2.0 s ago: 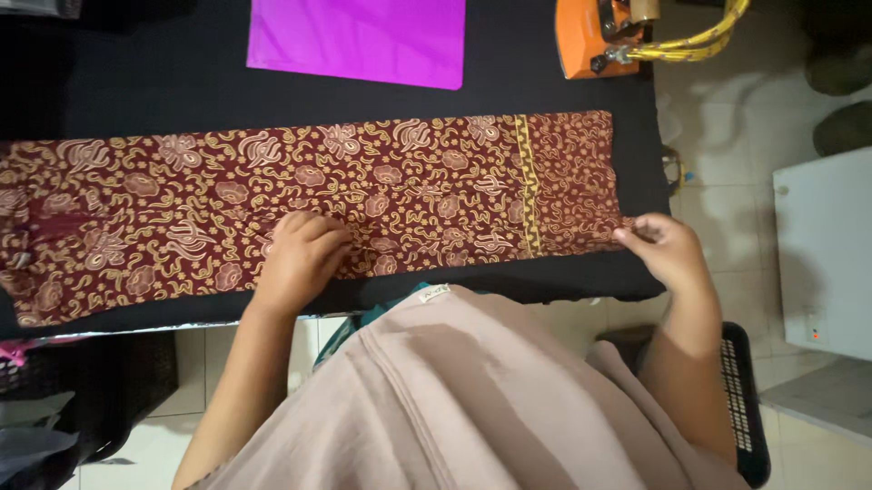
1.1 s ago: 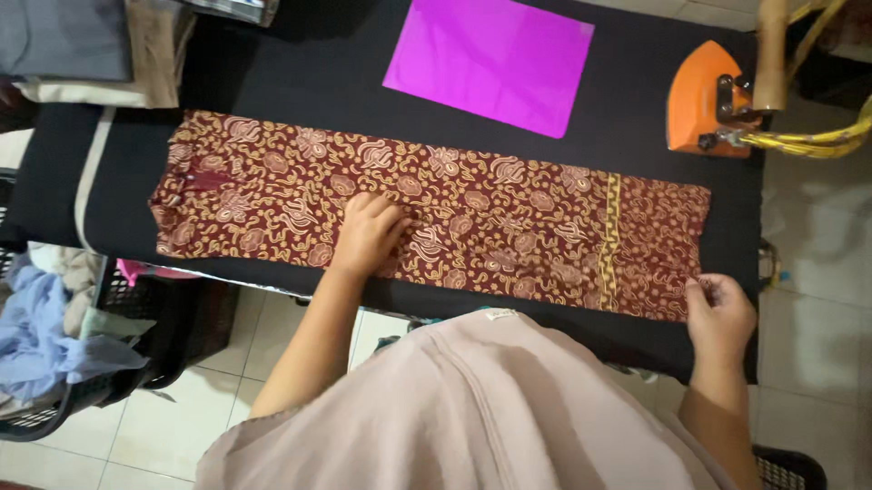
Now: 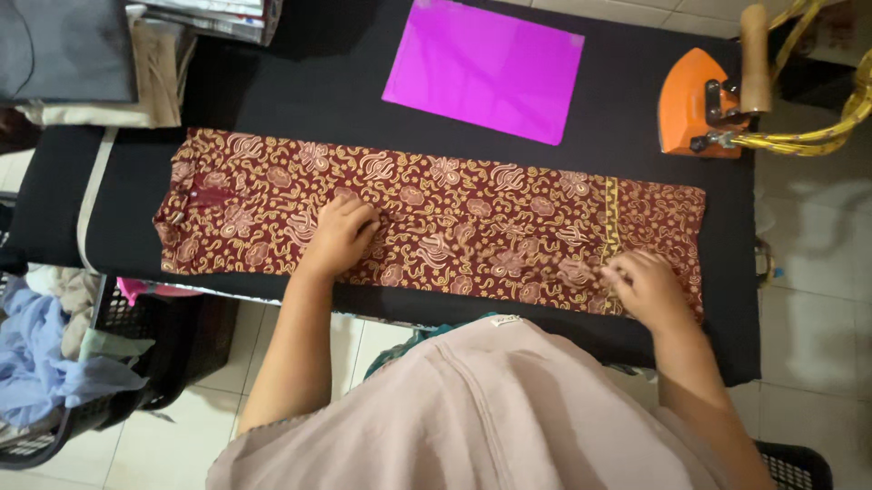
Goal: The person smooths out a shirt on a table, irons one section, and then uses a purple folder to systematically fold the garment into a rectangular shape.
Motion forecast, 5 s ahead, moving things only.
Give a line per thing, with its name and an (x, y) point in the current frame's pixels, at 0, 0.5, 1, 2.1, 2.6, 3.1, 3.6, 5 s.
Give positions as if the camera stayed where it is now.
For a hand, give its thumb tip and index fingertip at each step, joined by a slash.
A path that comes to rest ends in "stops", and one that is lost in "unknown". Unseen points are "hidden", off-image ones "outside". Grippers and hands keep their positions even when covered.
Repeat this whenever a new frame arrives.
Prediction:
left hand: (379, 225)/(373, 222) (377, 222)/(374, 215) (401, 232)/(413, 216) (385, 244)/(365, 207) (367, 224)/(326, 195) (406, 231)/(401, 207) (436, 215)/(435, 208) (435, 205)/(450, 188)
right hand: (604, 273)/(606, 271) (646, 285)/(657, 273) (674, 273)/(681, 271) (664, 286)/(685, 252) (662, 283)/(681, 252) (680, 269)/(702, 255) (679, 243)/(690, 241) (681, 249)/(684, 232)

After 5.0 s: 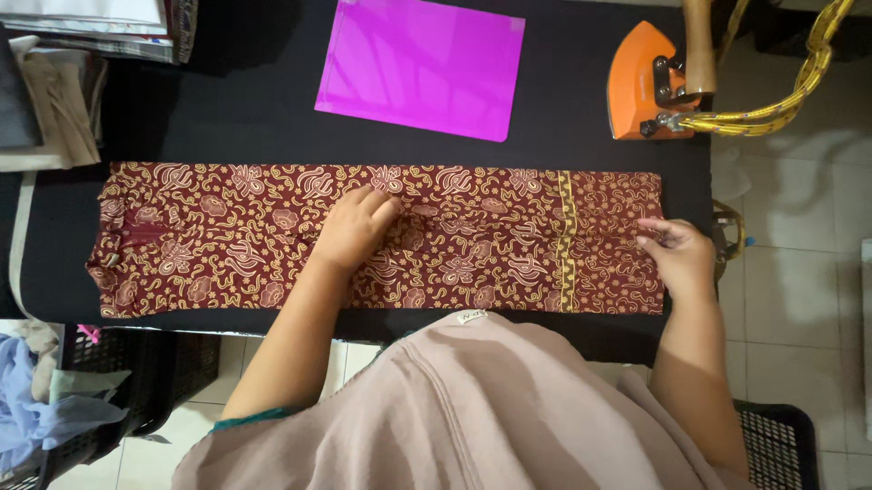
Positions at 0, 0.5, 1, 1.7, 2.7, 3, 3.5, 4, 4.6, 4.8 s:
left hand: (380, 219)/(392, 201) (372, 217)/(375, 208) (366, 229)/(362, 209) (330, 216)/(337, 209) (386, 222)/(392, 220) (465, 214)/(473, 212) (497, 224)/(503, 220) (518, 230)/(521, 230) (507, 240)/(511, 227) (514, 262)/(514, 228)
right hand: (639, 238)/(641, 221) (571, 220)/(574, 206) (460, 213)/(456, 208) (475, 211)/(467, 204) (495, 225)/(500, 224) (519, 222)/(517, 222) (637, 231)/(667, 215) (635, 241)/(638, 219) (645, 235)/(643, 228) (677, 234)/(649, 219)

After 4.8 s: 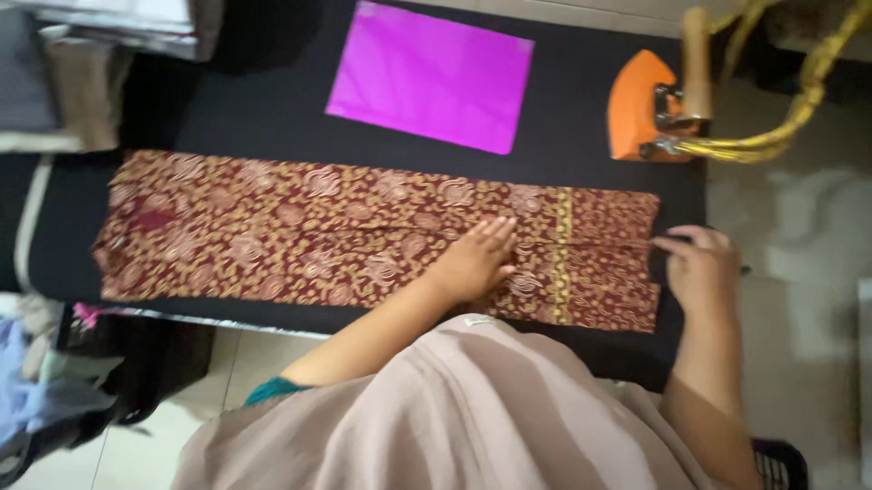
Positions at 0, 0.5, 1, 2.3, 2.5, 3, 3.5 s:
left hand: (515, 271)/(518, 237) (517, 254)/(523, 237) (511, 265)/(504, 253) (407, 280)/(408, 265) (380, 288)/(392, 278) (314, 275)/(334, 270) (337, 267)/(329, 261)
right hand: (677, 253)/(651, 236) (548, 257)/(548, 229) (546, 278)/(556, 272) (577, 300)/(588, 296) (602, 299)/(614, 303) (637, 313)/(654, 324) (630, 313)/(636, 309)

